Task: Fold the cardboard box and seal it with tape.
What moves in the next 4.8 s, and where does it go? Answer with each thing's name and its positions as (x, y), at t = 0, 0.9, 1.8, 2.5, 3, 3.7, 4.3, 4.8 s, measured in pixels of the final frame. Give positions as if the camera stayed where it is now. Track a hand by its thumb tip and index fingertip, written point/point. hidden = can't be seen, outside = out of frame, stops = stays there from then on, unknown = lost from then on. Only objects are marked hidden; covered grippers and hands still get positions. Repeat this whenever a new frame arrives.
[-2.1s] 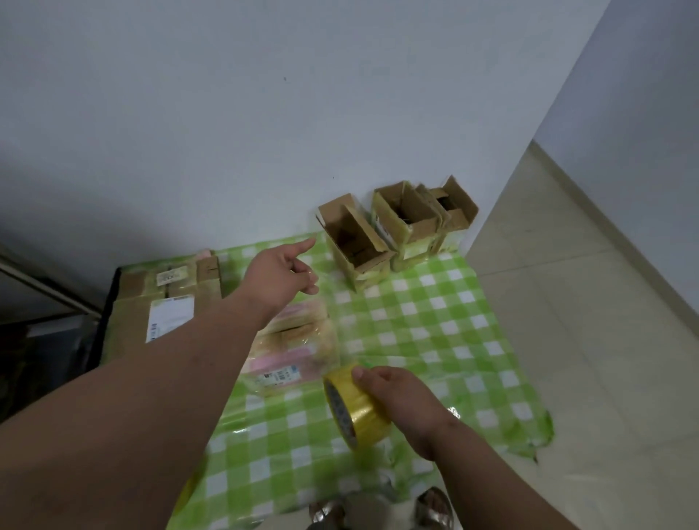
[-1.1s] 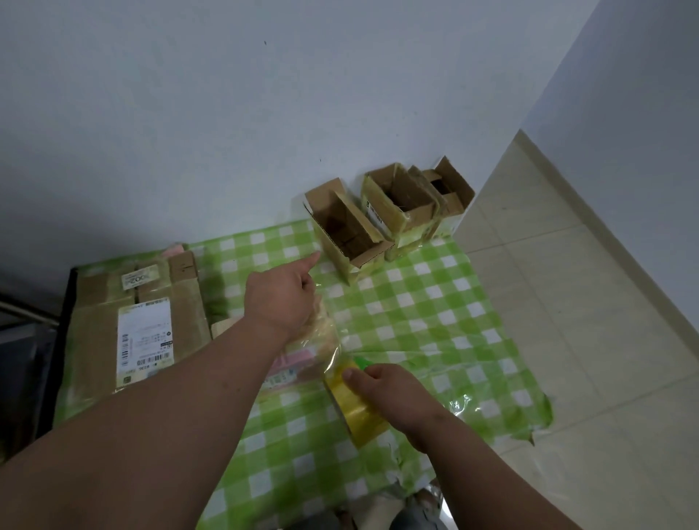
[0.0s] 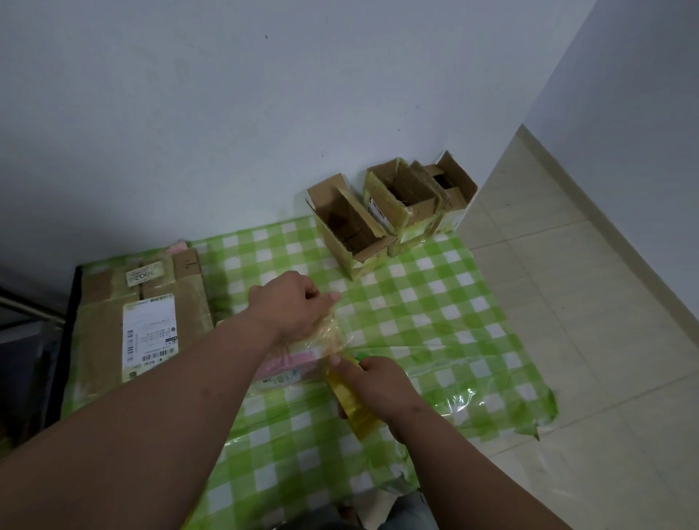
yellow tape roll: (353, 399) (345, 378) (353, 404) stops
left hand: (338, 290)/(314, 310) (343, 325)/(339, 287) (340, 332)/(334, 295) (340, 328)/(327, 282) (341, 324)/(325, 284) (329, 352)/(303, 291) (307, 366)/(294, 380) (349, 368)/(325, 356)
right hand: (326, 353)/(345, 377) (342, 371)/(345, 343) (305, 359)/(321, 312) (325, 357)/(325, 323) (347, 351)/(329, 332) (339, 324)/(336, 279) (318, 352)/(303, 289) (315, 346)/(289, 298)

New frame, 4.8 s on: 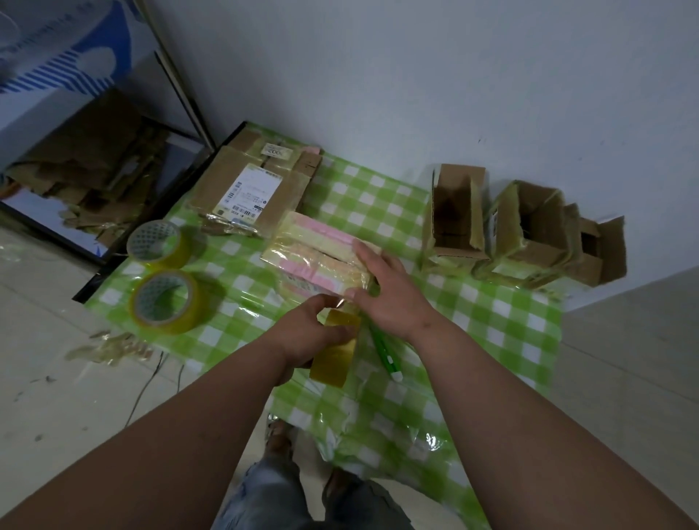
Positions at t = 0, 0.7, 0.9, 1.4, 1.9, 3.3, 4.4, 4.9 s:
green utility knife: (386, 352) (386, 352) (386, 352) (388, 348) (367, 329) (366, 315) (391, 340) hidden
left hand: (356, 326)/(347, 303) (332, 323)/(340, 316) (336, 320)/(344, 306) (336, 318)/(341, 322) (337, 316)/(345, 311) (348, 307)/(348, 309) (344, 309)/(343, 316) (346, 309)/(350, 315)
right hand: (343, 287)/(353, 235) (385, 277)/(397, 250) (394, 333)/(397, 326) (396, 358)/(403, 355) (364, 333)/(369, 332) (367, 319)/(370, 318) (395, 349)/(392, 339) (354, 319)/(360, 338)

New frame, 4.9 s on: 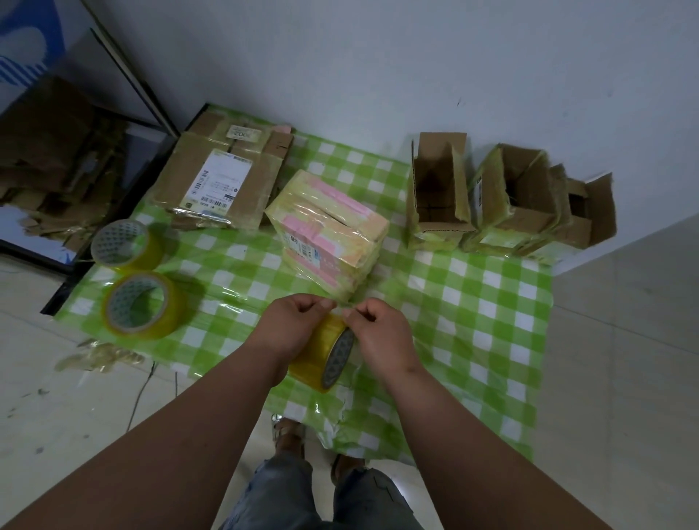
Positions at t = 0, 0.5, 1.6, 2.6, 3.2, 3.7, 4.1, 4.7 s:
yellow tape roll: (324, 353) (329, 360) (321, 365) (308, 326) (320, 355) stops
pink and yellow cardboard box: (328, 234) (328, 234) (328, 234) (328, 234) (328, 234) (338, 230) stops
left hand: (331, 297)/(335, 302) (324, 300)/(304, 274) (316, 327)/(322, 323) (279, 289)/(286, 271) (287, 207)/(281, 173) (297, 203)/(301, 173) (319, 224)/(309, 169) (320, 213)/(301, 167)
right hand: (339, 306)/(348, 325) (340, 305)/(341, 323) (322, 311)/(321, 327) (295, 340)/(302, 318) (324, 286)/(375, 249) (351, 238)/(399, 233) (341, 244)/(398, 211) (353, 249)/(400, 208)

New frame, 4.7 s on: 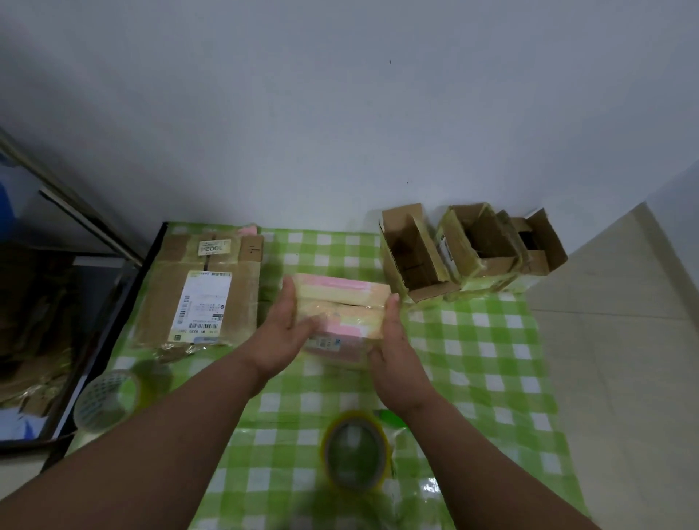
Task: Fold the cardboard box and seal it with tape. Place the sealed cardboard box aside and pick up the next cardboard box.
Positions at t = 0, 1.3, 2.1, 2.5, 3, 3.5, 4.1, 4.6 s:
pink and yellow cardboard box: (341, 317) (337, 322) (328, 324) (330, 321) (351, 263) (363, 259) (379, 234) (371, 232)
left hand: (321, 315)/(288, 274) (305, 304)/(294, 301) (260, 339)/(269, 316) (283, 321)/(258, 302) (329, 252)/(337, 263) (332, 264)/(331, 253) (351, 244)/(348, 240) (364, 248)/(336, 239)
right hand: (362, 340)/(393, 289) (369, 313)/(388, 295) (373, 334)/(379, 318) (345, 353)/(368, 322) (340, 319)/(376, 279) (403, 332)/(423, 323) (407, 295)/(433, 279) (399, 311)/(407, 302)

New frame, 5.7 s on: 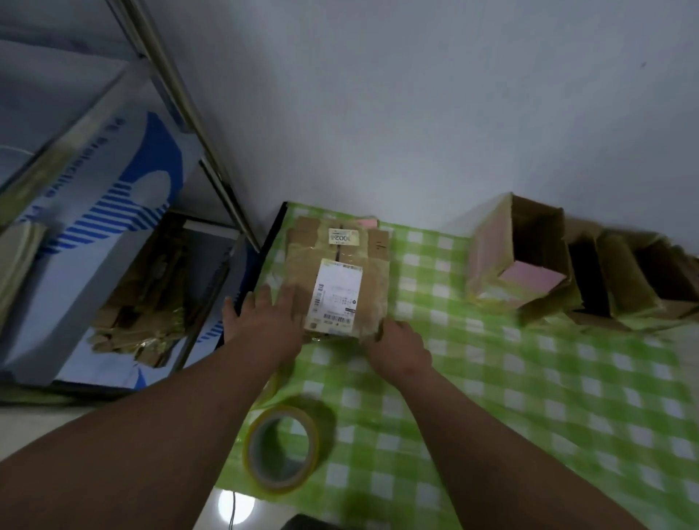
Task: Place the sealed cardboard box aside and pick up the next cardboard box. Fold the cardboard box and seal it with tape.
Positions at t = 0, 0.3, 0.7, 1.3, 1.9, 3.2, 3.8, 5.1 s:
brown cardboard box with white shipping label: (339, 284) (336, 275) (347, 268) (432, 332) (467, 359) (400, 426) (418, 415) (419, 441)
left hand: (310, 319)/(288, 280) (302, 311)/(296, 275) (292, 265)/(296, 252) (341, 350)/(350, 323) (357, 379)/(363, 362) (336, 404)/(348, 361) (370, 404)/(370, 349) (406, 441)/(375, 358)
right hand: (366, 335)/(378, 330) (369, 322)/(377, 317) (395, 300)/(403, 288) (480, 377)/(460, 357) (530, 408)/(515, 404) (459, 399)/(459, 399) (487, 377)/(493, 371) (455, 473)/(453, 393)

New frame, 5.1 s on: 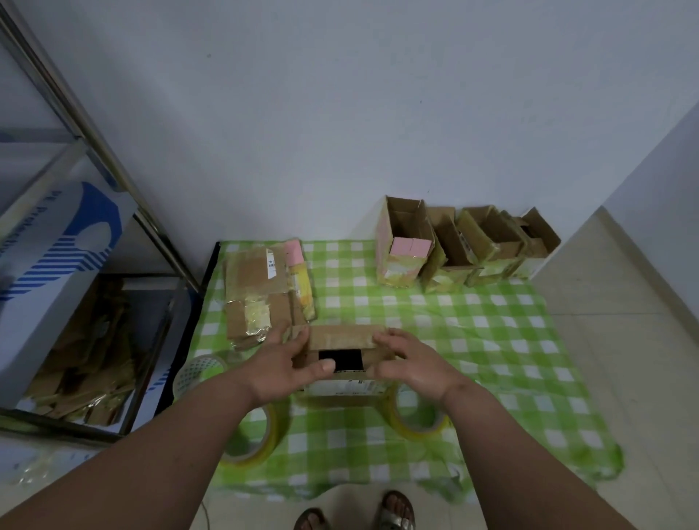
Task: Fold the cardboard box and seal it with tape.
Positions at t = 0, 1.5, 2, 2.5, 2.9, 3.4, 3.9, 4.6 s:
yellow tape roll: (416, 410) (416, 410) (415, 398) (451, 369) (456, 359) (436, 344) (425, 338) (411, 311)
brown cardboard box with white shipping label: (343, 364) (342, 364) (341, 362) (359, 348) (368, 350) (401, 375) stops
left hand: (331, 363)/(307, 326) (304, 359)/(320, 316) (337, 367)/(321, 321) (341, 361)/(329, 328) (344, 363)/(322, 317) (435, 327)/(417, 305) (403, 311)/(407, 318) (310, 289)/(318, 292)
right hand: (367, 370)/(367, 332) (410, 361)/(402, 345) (414, 421)/(402, 412) (473, 369)/(469, 373) (479, 360)/(484, 369) (460, 342)/(459, 354) (445, 337)/(452, 355) (422, 302)/(443, 308)

